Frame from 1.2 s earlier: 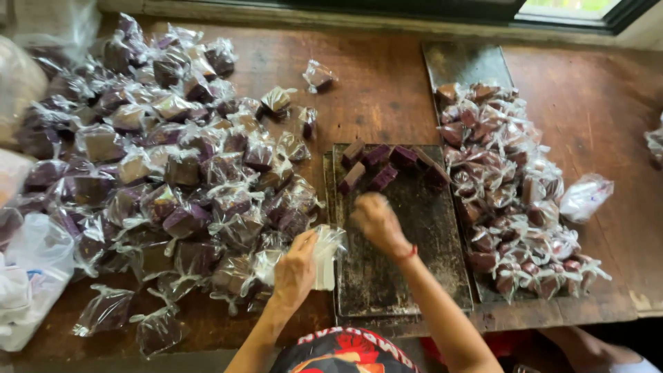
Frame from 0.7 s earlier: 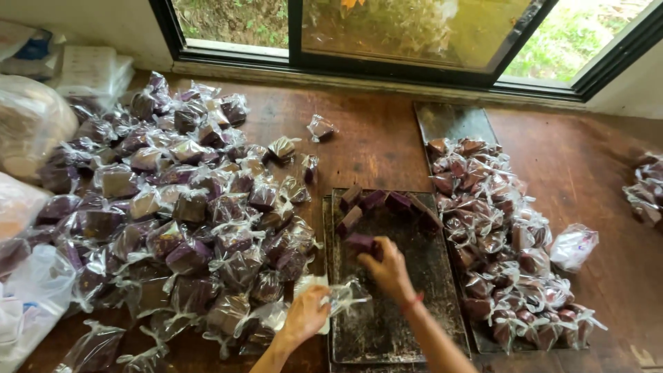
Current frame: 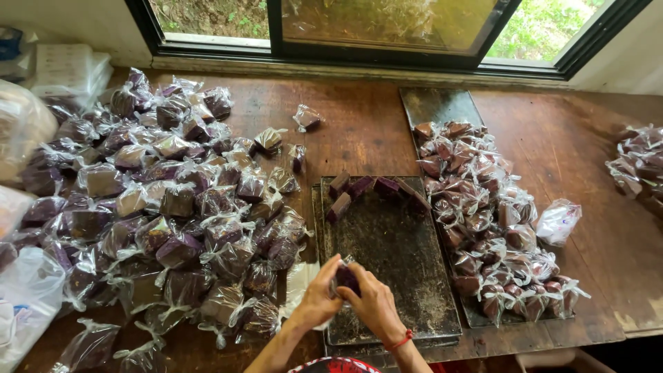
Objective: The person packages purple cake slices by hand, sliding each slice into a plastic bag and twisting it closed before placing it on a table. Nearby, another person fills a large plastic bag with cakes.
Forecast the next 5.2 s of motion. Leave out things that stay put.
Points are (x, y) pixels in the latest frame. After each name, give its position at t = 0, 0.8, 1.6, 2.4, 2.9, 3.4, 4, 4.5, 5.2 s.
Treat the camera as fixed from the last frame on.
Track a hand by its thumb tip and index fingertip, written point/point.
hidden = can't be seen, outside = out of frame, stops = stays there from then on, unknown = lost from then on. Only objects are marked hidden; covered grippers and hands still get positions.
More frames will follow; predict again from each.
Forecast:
purple cake slice: (346, 278) (351, 287) (348, 267) (331, 278) (319, 285) (321, 298) (334, 315) (338, 315) (344, 320)
small clear plastic bag: (344, 276) (347, 284) (346, 268) (341, 292) (319, 285) (324, 295) (340, 304) (346, 304) (346, 313)
left hand: (340, 297)/(341, 258) (338, 298)/(343, 271) (345, 279)/(343, 281) (347, 292)/(345, 292) (307, 257)/(309, 258) (327, 270)/(326, 252) (346, 275)/(346, 260) (349, 279)/(353, 275) (352, 278)/(354, 276)
right hand: (342, 288)/(350, 262) (362, 301)/(363, 296) (357, 298)/(356, 296) (353, 298)/(349, 290) (348, 300)/(347, 293) (345, 293)/(348, 276) (371, 282)/(373, 278) (362, 284)/(372, 276) (364, 283)/(372, 272)

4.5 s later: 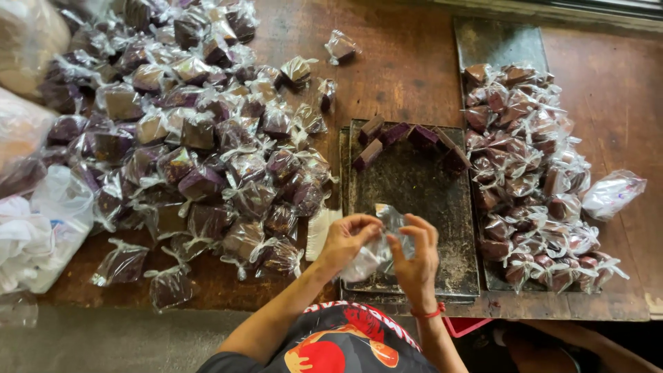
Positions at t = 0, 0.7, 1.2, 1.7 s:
left hand: (376, 228)/(380, 224) (379, 228)/(382, 226) (372, 227)/(377, 225) (317, 222)/(330, 215)
right hand: (390, 235)/(401, 228) (393, 235)/(402, 225) (402, 226)/(400, 225) (368, 156)/(359, 137)

